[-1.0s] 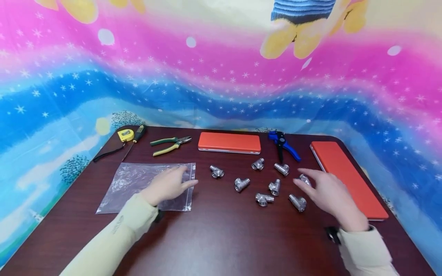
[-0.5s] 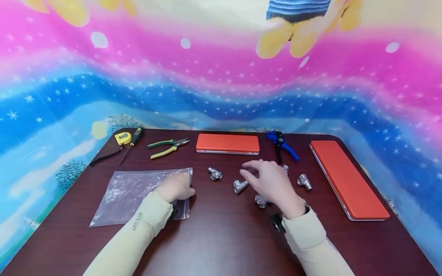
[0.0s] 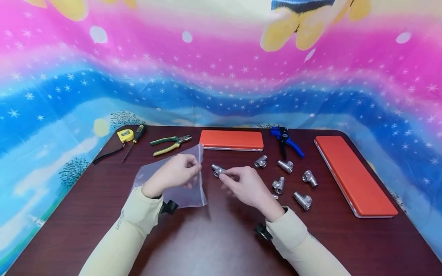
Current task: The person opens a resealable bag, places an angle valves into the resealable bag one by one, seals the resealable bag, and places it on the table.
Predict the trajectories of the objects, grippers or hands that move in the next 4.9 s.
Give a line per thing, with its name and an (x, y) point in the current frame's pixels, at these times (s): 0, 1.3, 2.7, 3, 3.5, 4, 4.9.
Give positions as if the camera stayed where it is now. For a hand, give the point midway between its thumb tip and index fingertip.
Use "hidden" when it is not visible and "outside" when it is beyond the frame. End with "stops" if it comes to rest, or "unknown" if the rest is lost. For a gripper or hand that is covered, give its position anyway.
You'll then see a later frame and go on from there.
clear resealable plastic bag: (173, 186) (199, 188) (198, 178) (198, 182) (188, 178) (194, 171) (183, 170)
left hand: (195, 171) (206, 167) (190, 158) (191, 161) (179, 152) (185, 153) (164, 154)
right hand: (216, 176) (207, 175) (220, 166) (214, 168) (210, 177) (210, 169) (206, 177)

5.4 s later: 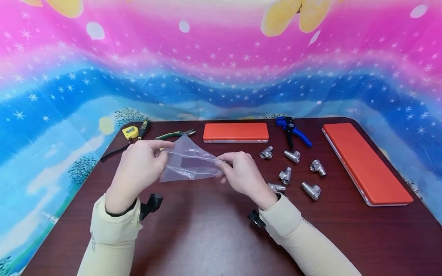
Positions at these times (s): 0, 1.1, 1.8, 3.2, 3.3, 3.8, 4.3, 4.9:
clear resealable plastic bag: (186, 162) (183, 174) (201, 173) (200, 172) (202, 174) (208, 182) (211, 182) (200, 185)
left hand: (165, 149) (170, 157) (203, 166) (200, 159) (202, 163) (211, 176) (215, 174) (202, 176)
right hand: (210, 163) (211, 169) (215, 165) (218, 166) (217, 165) (222, 162) (227, 161) (228, 171)

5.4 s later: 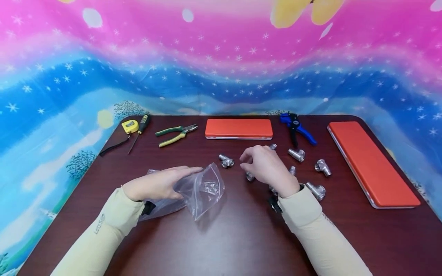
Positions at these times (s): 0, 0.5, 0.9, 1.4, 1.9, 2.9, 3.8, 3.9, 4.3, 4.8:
chrome angle valve: (227, 161) (227, 161) (225, 160) (227, 161) (225, 174) (214, 190) (215, 193) (215, 193) (215, 197) (215, 197)
chrome angle valve: (250, 176) (250, 176) (250, 176) (250, 176) (250, 176) hidden (249, 176) (246, 177) (225, 187) (208, 191)
left hand: (191, 183) (197, 202) (205, 198) (202, 191) (201, 187) (202, 188) (208, 191) (207, 188) (203, 185) (200, 188)
right hand: (236, 163) (231, 157) (222, 159) (224, 160) (223, 173) (234, 176) (247, 178) (244, 178) (224, 186) (208, 188)

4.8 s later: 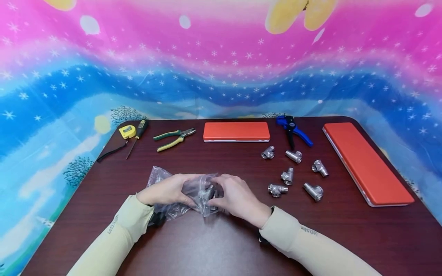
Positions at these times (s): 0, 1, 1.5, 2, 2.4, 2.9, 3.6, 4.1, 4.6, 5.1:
chrome angle valve: (277, 190) (271, 194) (239, 190) (206, 194) (210, 198) (210, 200) (211, 200) (209, 200) hidden hidden
chrome angle valve: (287, 176) (287, 176) (287, 176) (287, 176) (287, 176) (286, 176) (263, 181) (218, 196) (208, 196) (211, 198)
right hand: (207, 191) (269, 193) (238, 191) (206, 196) (213, 191) (281, 174) (262, 181) (218, 196) (205, 198) (210, 197)

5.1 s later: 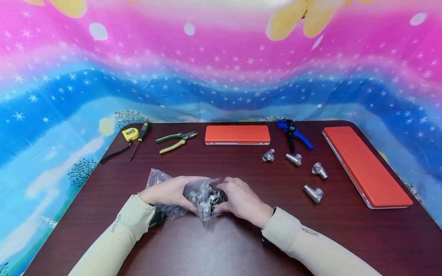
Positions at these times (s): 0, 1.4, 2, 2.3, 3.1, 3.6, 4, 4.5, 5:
chrome angle valve: (314, 193) (228, 190) (215, 198) (215, 199) (215, 199) (215, 199) hidden hidden hidden
chrome angle valve: (319, 170) (319, 170) (319, 170) (319, 171) (318, 172) (260, 183) (224, 193) (212, 194) (211, 196)
right hand: (211, 198) (223, 192) (218, 190) (281, 166) (315, 173) (258, 187) (223, 195) (208, 193) (205, 196)

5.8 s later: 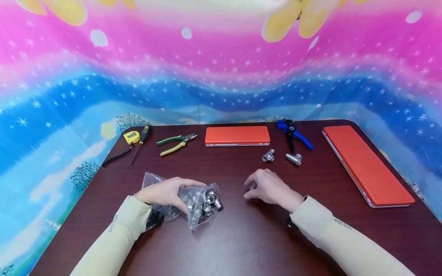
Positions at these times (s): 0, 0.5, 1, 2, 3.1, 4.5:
chrome angle valve: (294, 159) (294, 159) (294, 159) (291, 167) (202, 198) (205, 197)
right hand: (239, 192) (214, 208) (218, 196) (284, 168) (201, 194) (264, 160)

